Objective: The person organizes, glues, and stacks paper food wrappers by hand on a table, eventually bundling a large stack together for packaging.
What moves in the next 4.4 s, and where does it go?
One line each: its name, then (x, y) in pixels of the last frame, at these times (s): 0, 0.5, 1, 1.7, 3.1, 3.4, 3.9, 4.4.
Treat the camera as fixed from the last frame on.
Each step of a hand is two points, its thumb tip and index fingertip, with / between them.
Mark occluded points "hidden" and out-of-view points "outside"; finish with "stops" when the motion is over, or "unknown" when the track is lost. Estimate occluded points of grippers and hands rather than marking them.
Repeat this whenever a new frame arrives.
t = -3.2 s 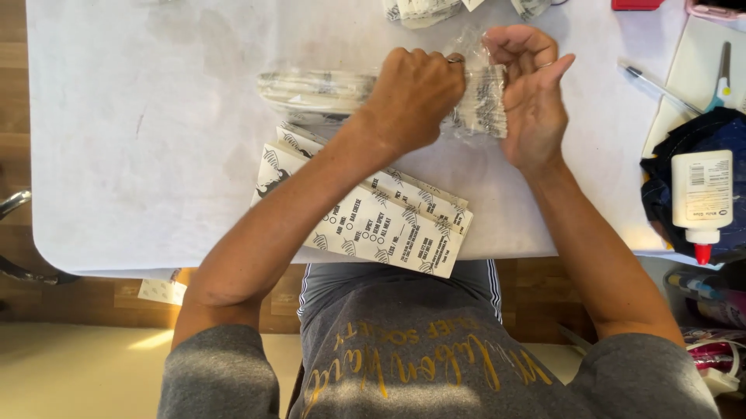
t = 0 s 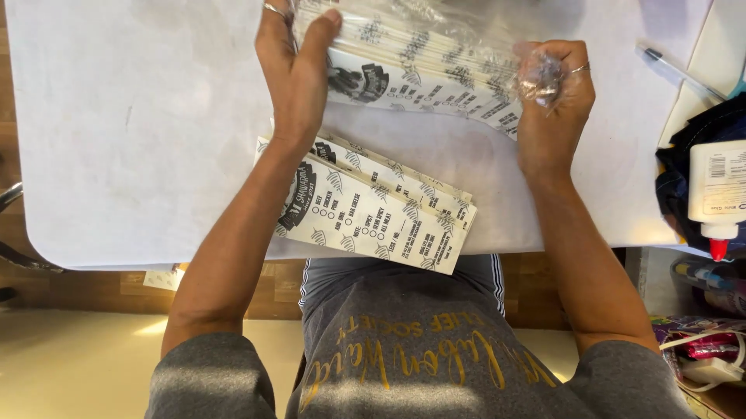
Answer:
clear plastic bag of printed wrappers: (410, 66) (411, 83) (402, 105) stops
loose stack of printed paper wrappers: (368, 205) (368, 205) (368, 205) (365, 206) (385, 221) (378, 228) (393, 253) (394, 246)
right hand: (524, 70)/(533, 60) (501, 47)/(507, 59) (429, 237)/(455, 166) (410, 261)/(434, 197) (393, 261)/(424, 187) (418, 269)/(483, 177) (482, 250)/(485, 264) (509, 267)/(542, 234)

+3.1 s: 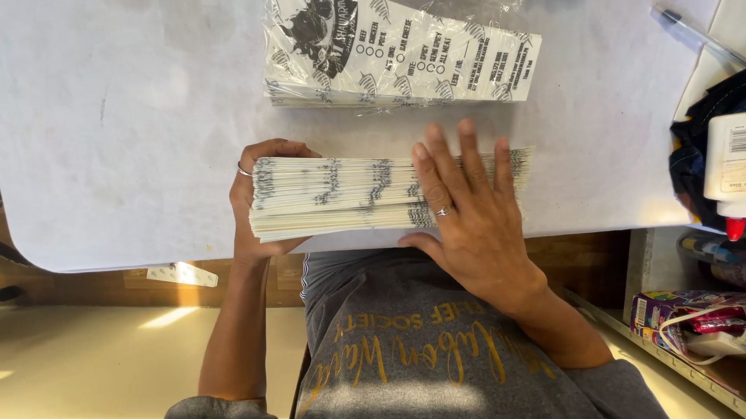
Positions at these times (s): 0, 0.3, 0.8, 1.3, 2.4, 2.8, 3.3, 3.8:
loose stack of printed paper wrappers: (385, 194) (379, 200) (397, 224) (399, 213) (537, 117) (521, 100) (526, 62) (514, 73)
left hand: (323, 223)/(291, 148) (314, 229)/(291, 156) (315, 251)/(321, 245) (300, 200)/(299, 200) (475, 147)/(468, 104) (481, 162)/(459, 43) (481, 141)/(438, 21) (479, 146)/(432, 56)
right hand: (397, 241)/(421, 151) (423, 243)/(479, 131) (486, 215)/(490, 228) (517, 222)/(546, 182) (480, 184)/(560, 110) (470, 181)/(511, 105) (476, 157)/(495, 90) (468, 173)/(512, 106)

